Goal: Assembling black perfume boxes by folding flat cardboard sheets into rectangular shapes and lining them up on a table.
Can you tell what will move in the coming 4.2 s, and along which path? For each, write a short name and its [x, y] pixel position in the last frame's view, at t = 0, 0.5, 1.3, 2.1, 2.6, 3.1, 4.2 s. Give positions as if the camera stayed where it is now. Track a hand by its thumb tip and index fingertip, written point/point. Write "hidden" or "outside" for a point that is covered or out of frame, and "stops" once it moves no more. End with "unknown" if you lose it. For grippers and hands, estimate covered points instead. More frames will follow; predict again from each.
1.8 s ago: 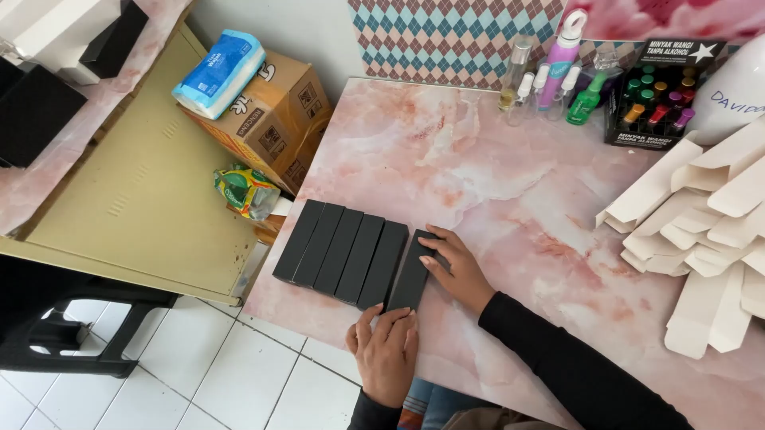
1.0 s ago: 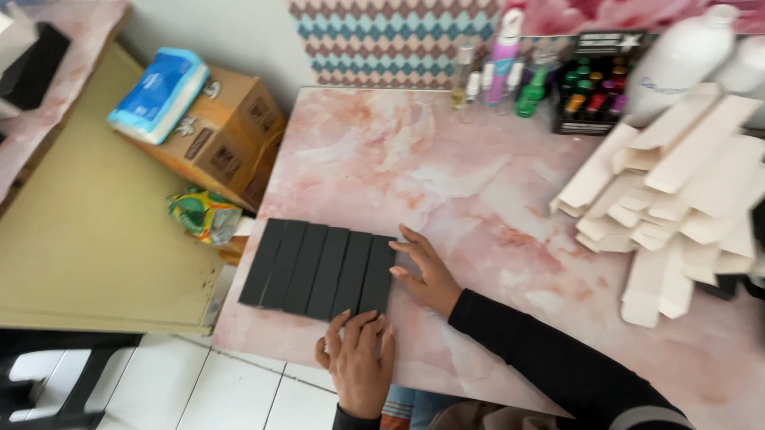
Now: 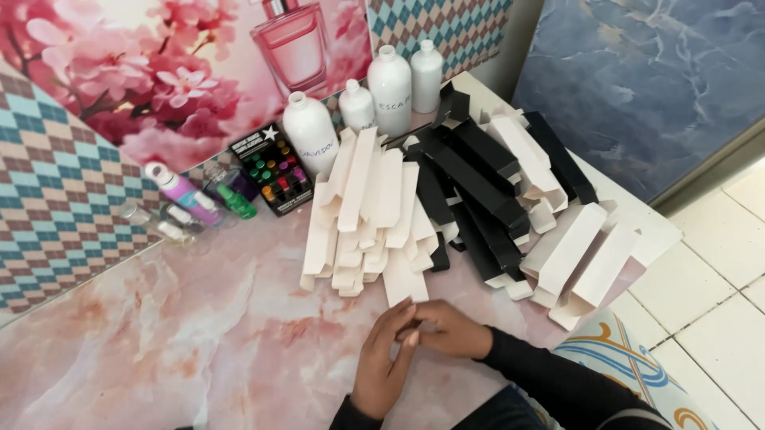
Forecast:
black folding carton with white interior: [433, 201] [437, 195] [445, 252] [310, 340] [314, 348] stops
left hand: [413, 336]/[414, 307] [459, 230]/[436, 211] [388, 259]/[416, 242] [300, 344]/[252, 321] [312, 345]/[280, 325] [307, 344]/[286, 323] [304, 344]/[281, 323]
right hand: [403, 336]/[393, 330] [445, 225]/[443, 209] [445, 334]/[449, 333] [321, 371]/[314, 315] [331, 372]/[328, 349] [322, 336]/[314, 324] [362, 392]/[345, 387]

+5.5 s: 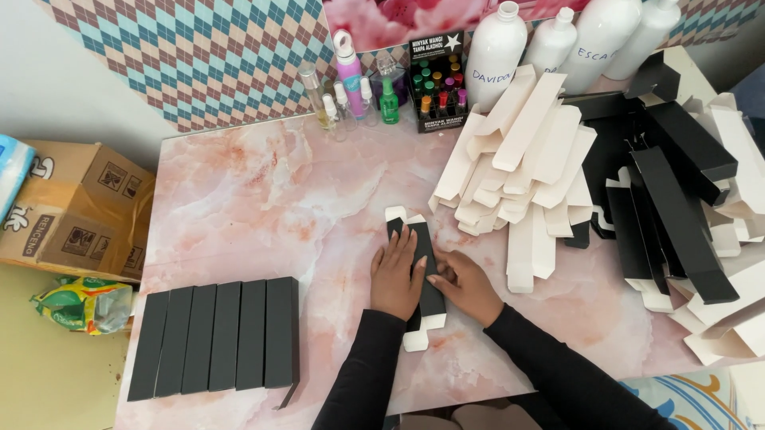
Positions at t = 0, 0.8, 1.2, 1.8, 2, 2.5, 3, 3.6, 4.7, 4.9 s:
left hand: [423, 259]/[413, 232] [422, 260]/[415, 236] [423, 260]/[415, 236] [422, 261]/[416, 238] [410, 256]/[413, 237] [392, 255]/[381, 224] [409, 255]/[404, 228] [420, 261]/[417, 238] stops
right hand: [430, 278]/[433, 250] [432, 244]/[425, 234] [455, 309]/[443, 296] [450, 308]/[443, 290] [430, 286]/[429, 267] [419, 275]/[426, 247] [429, 269]/[429, 244] [435, 255]/[431, 239] [448, 291]/[442, 288] [454, 312]/[449, 308]

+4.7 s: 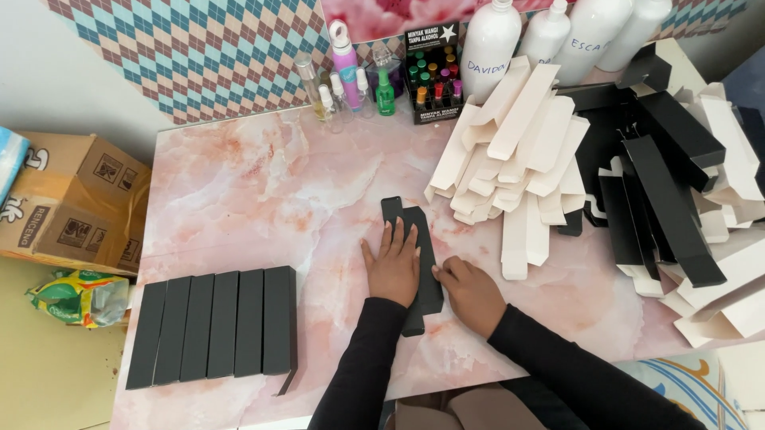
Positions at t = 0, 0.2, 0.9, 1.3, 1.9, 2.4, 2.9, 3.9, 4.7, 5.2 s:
left hand: [417, 249]/[414, 227] [418, 249]/[415, 226] [416, 246]/[404, 222] [409, 238]/[402, 219] [418, 213]/[404, 185] [418, 210]/[409, 204] [428, 221]/[420, 201] [406, 214]/[392, 184] [411, 207]/[412, 222] [434, 224]/[427, 214]
right hand: [445, 280]/[439, 277] [451, 300]/[447, 296] [433, 252]/[428, 232] [418, 220]/[424, 191] [426, 210]/[421, 199] [423, 214]/[424, 199] [427, 207]/[428, 198] [422, 206]/[420, 198] [424, 207]/[421, 209] [429, 202]/[427, 205]

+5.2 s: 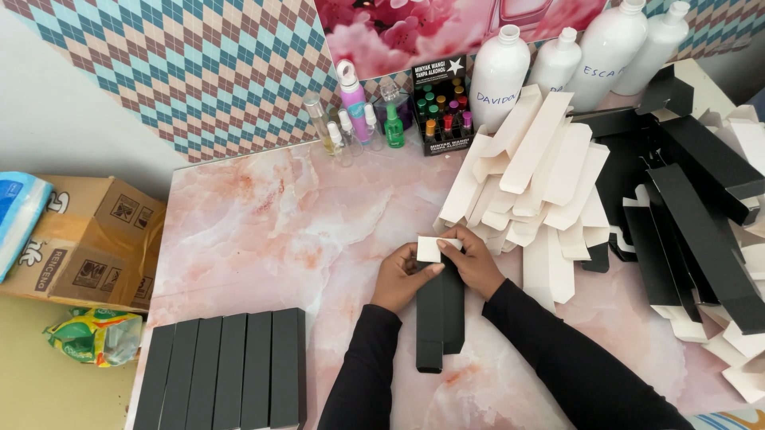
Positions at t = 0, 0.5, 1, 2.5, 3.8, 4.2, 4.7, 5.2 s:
black folding carton with white interior: [439, 301] [432, 301] [404, 215] [429, 293] [436, 300] [432, 304] [433, 305] [424, 296]
left hand: [444, 266]/[436, 254] [421, 248]/[432, 251] [433, 270]/[419, 235] [421, 252]/[420, 239] [416, 251]/[422, 241] [411, 250]/[421, 235] [407, 250]/[416, 229] [395, 243]/[397, 226]
right hand: [439, 240]/[437, 244] [438, 242]/[437, 245] [456, 227]/[464, 231] [430, 257]/[429, 233] [431, 249]/[429, 243] [433, 250]/[434, 252] [436, 246]/[438, 256] [453, 235]/[437, 233]

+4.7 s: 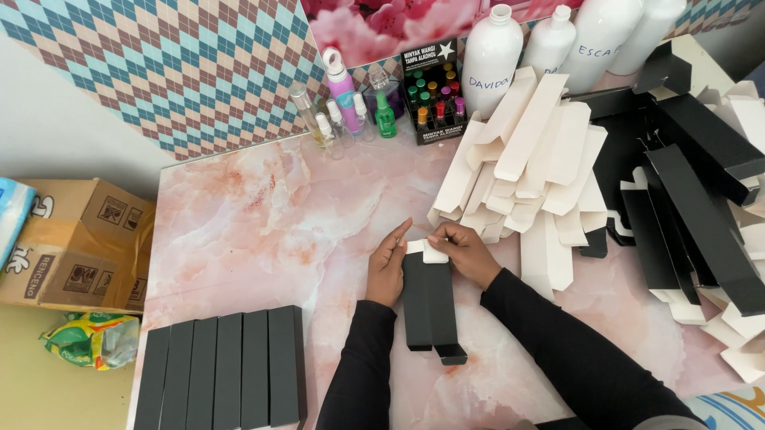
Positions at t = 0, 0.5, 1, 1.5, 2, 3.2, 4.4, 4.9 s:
black folding carton with white interior: [429, 297] [420, 289] [429, 279] [416, 271] [413, 273] [422, 247] [430, 266] [429, 267]
left hand: [401, 243]/[409, 221] [389, 236]/[390, 219] [435, 258]/[430, 235] [424, 250]/[397, 214] [402, 240]/[400, 224] [434, 263]/[381, 222] [422, 289]/[423, 256] [425, 282]/[411, 255]
right hand: [431, 237]/[433, 247] [447, 226]/[431, 224] [452, 216]/[442, 213] [422, 257]/[421, 233] [421, 258]/[415, 236] [412, 263]/[433, 227] [454, 277]/[435, 251] [445, 267]/[449, 255]

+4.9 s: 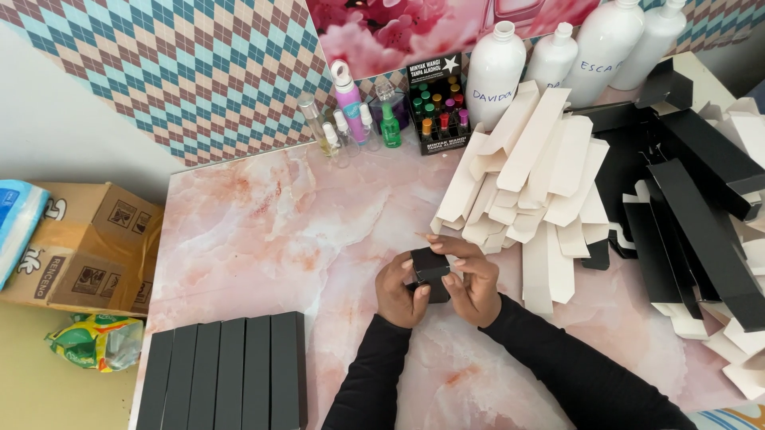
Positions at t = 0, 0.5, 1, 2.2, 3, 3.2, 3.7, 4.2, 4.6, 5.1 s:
black folding carton with white interior: [432, 274] [430, 273] [429, 270] [405, 252] [425, 266] [426, 271] [425, 273] [426, 271] [406, 255] [417, 263]
left hand: [427, 289]/[414, 262] [424, 291]/[420, 273] [423, 290]/[425, 277] [414, 269]/[377, 247] [421, 291]/[419, 275] [421, 288]/[420, 279] [421, 296]/[410, 272] [422, 294]/[425, 280] [403, 265]/[375, 239] [402, 241]/[412, 225]
right hand: [447, 274]/[451, 262] [448, 275]/[440, 273] [432, 285]/[435, 274] [425, 270]/[418, 239] [433, 287]/[432, 269] [428, 285]/[431, 275] [439, 282]/[433, 280] [432, 287]/[429, 281] [429, 276]/[444, 223] [420, 269]/[449, 208]

